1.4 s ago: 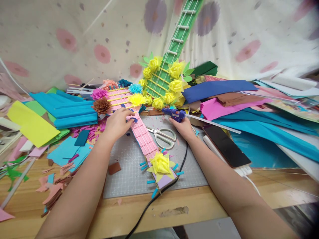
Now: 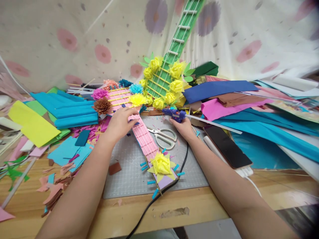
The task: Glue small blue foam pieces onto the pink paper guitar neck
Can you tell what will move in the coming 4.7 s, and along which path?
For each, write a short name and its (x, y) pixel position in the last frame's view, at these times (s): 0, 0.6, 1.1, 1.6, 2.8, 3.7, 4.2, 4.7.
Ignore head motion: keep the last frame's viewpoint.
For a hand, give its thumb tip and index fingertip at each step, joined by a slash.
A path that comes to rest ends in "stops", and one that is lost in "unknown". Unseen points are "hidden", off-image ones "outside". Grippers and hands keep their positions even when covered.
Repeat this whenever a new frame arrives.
blue hot glue gun: (175, 115) (175, 115) (175, 115) (175, 115) (176, 114) (178, 113) (168, 118) (166, 120)
small dark blue foam piece: hidden hidden hidden hidden (130, 116) (125, 110) (142, 119) (142, 120)
left hand: (136, 119)/(138, 115) (135, 116)/(134, 112) (129, 118)/(132, 107) (130, 119)/(133, 106) (132, 118)/(131, 116) (129, 112)/(125, 109) (141, 120)/(140, 118) (142, 121)/(140, 117)
right hand: (170, 119)/(172, 118) (170, 119)/(172, 118) (170, 119)/(172, 118) (170, 119)/(172, 118) (170, 119)/(172, 118) (171, 117)/(173, 118) (162, 125)/(163, 123) (160, 128)/(159, 122)

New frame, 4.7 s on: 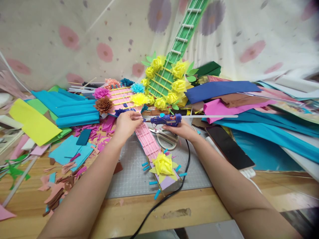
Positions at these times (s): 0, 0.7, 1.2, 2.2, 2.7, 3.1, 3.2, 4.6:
blue hot glue gun: (168, 120) (169, 119) (169, 120) (169, 120) (171, 118) (173, 118) (172, 117) (167, 114)
small dark blue foam piece: (144, 120) (145, 121) (145, 121) (146, 120) (126, 101) (105, 96) (106, 97) (135, 106)
left hand: (144, 121)/(142, 116) (145, 121)/(143, 117) (144, 120)/(142, 117) (148, 120)/(143, 116) (125, 104)/(123, 101) (106, 100)/(100, 96) (106, 100)/(100, 97) (135, 108)/(125, 111)
right hand: (162, 128)/(160, 122) (163, 126)/(163, 123) (162, 127)/(162, 122) (163, 126)/(162, 121) (166, 122)/(170, 123) (170, 122)/(177, 120) (170, 122)/(180, 120) (131, 107)/(136, 109)

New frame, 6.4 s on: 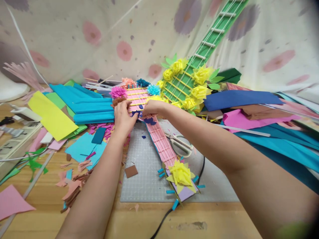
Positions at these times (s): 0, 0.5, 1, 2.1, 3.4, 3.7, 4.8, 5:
left hand: (136, 114)/(132, 104) (135, 114)/(132, 104) (136, 114)/(133, 105) (135, 114)/(133, 105) (129, 107)/(128, 101) (114, 99)/(114, 92) (144, 121)/(150, 116) (145, 118)/(149, 116)

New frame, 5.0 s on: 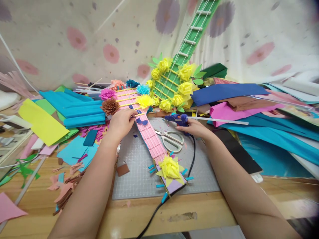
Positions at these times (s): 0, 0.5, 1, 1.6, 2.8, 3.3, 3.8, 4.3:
blue hot glue gun: (179, 119) (182, 113) (173, 120) (173, 120) (177, 118) stops
small dark blue foam piece: (139, 112) (146, 117) (147, 121) (148, 121) (126, 106) (133, 104) (135, 100) (133, 114)
left hand: (134, 118)/(138, 115) (147, 122)/(145, 112) (148, 124)/(143, 113) (148, 124)/(144, 113) (125, 106)/(119, 103) (132, 105)/(127, 101) (128, 106)/(117, 93) (127, 116)/(121, 96)
right hand: (176, 128)/(177, 126) (176, 118)/(176, 123) (167, 126)/(171, 127) (167, 126)/(171, 127) (178, 133)/(189, 133) (131, 106)/(137, 105) (134, 101)/(137, 102) (135, 121)/(136, 115)

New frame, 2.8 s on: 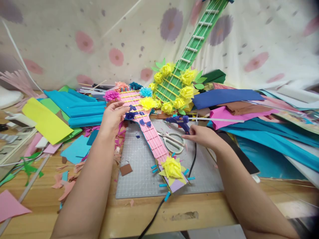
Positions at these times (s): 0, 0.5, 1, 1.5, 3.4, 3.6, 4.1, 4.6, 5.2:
small dark blue foam piece: (131, 107) (138, 105) (140, 102) (136, 116) hidden (130, 116) (131, 115) (131, 116) hidden
left hand: (131, 108)/(124, 104) (137, 107)/(132, 103) (133, 107)/(123, 95) (131, 116)/(126, 97) (128, 116)/(123, 99) (125, 117)/(124, 100) (128, 120)/(125, 100) (127, 120)/(124, 100) (115, 101)/(117, 100)
right hand: (180, 134)/(191, 134) (137, 107)/(142, 106) (139, 103)/(142, 103) (139, 122)/(140, 116) unknown

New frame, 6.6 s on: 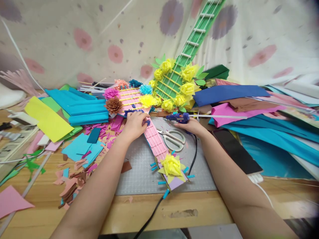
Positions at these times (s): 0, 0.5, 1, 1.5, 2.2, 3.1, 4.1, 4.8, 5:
blue hot glue gun: (180, 118) (183, 116) (176, 117) (170, 121) (171, 119) (170, 121) (181, 117) stops
small dark blue foam piece: (146, 120) (147, 120) (146, 116) (148, 118) (148, 118) (148, 118) (144, 113) (104, 97) (90, 96)
left hand: (147, 123)/(150, 119) (147, 119)/(148, 119) (145, 116)/(143, 114) (145, 117)/(142, 115) (146, 117)/(143, 116) (147, 117)/(144, 116) (145, 114)/(142, 112) (103, 99)/(98, 96) (93, 99)/(87, 96)
right hand: (174, 125)/(174, 120) (176, 121)/(178, 122) (167, 124)/(169, 123) (164, 126)/(163, 121) (164, 125)/(163, 121) (165, 127)/(163, 123) (164, 127)/(169, 123) (148, 121)/(149, 112) (147, 120)/(148, 112)

